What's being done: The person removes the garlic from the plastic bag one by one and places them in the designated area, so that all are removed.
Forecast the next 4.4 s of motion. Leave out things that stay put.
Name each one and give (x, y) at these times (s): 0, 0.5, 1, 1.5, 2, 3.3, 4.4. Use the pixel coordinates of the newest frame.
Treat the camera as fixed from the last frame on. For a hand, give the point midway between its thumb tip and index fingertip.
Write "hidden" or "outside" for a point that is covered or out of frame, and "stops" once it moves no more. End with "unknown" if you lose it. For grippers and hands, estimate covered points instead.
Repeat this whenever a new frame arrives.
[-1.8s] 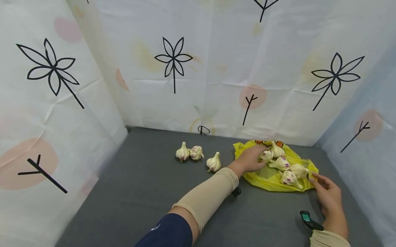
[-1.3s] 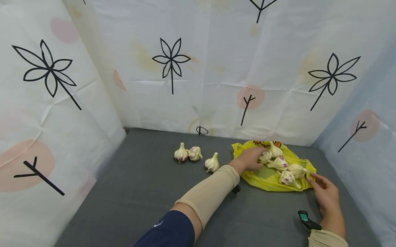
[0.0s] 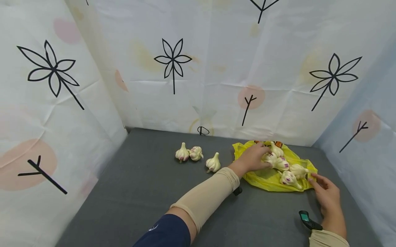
garlic bulb: (271, 159) (268, 158) (263, 159) (251, 163) (237, 171) (214, 174) (213, 178)
left hand: (273, 162) (271, 160) (266, 162) (255, 168) (242, 174) (218, 176) (217, 180)

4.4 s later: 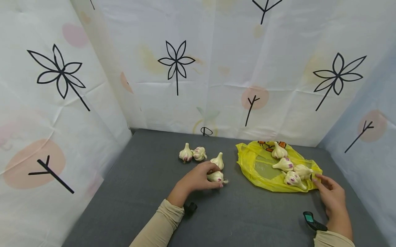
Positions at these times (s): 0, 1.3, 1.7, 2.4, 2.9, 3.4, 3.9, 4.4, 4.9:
left hand: (221, 180) (218, 173) (231, 166) (271, 163) (284, 168) (288, 175) (293, 179) (298, 182) (296, 183)

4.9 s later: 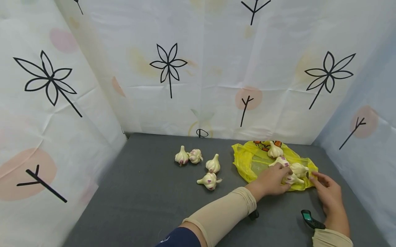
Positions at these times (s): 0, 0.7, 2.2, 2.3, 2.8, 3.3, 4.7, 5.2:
garlic bulb: (290, 178) (288, 179) (272, 170) (266, 170) (246, 166) (224, 162) (196, 170) (195, 172)
left hand: (292, 182) (290, 181) (271, 173) (267, 173) (244, 171) (222, 166) (194, 172) (192, 174)

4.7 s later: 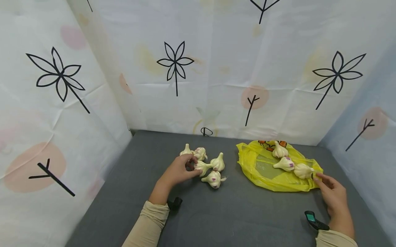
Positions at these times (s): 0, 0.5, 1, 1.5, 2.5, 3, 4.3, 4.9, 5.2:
left hand: (198, 170) (197, 172) (197, 171) (198, 170) (204, 163) (229, 155) (280, 160) (283, 166) (281, 168)

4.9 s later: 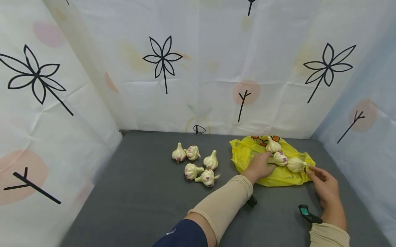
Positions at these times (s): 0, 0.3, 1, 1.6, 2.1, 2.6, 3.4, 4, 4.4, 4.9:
garlic bulb: (279, 158) (279, 159) (280, 159) (276, 160) (264, 164) (230, 161) (185, 156) (178, 159) (177, 162) (178, 167)
left hand: (276, 162) (274, 163) (273, 160) (274, 155) (260, 158) (225, 156) (177, 149) (171, 154) (170, 157) (171, 161)

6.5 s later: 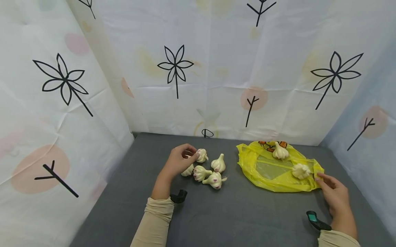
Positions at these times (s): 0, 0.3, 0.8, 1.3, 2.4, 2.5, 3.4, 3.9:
left hand: (197, 155) (213, 154) (244, 155) (273, 164) (289, 176) (293, 175) (307, 178) (307, 180)

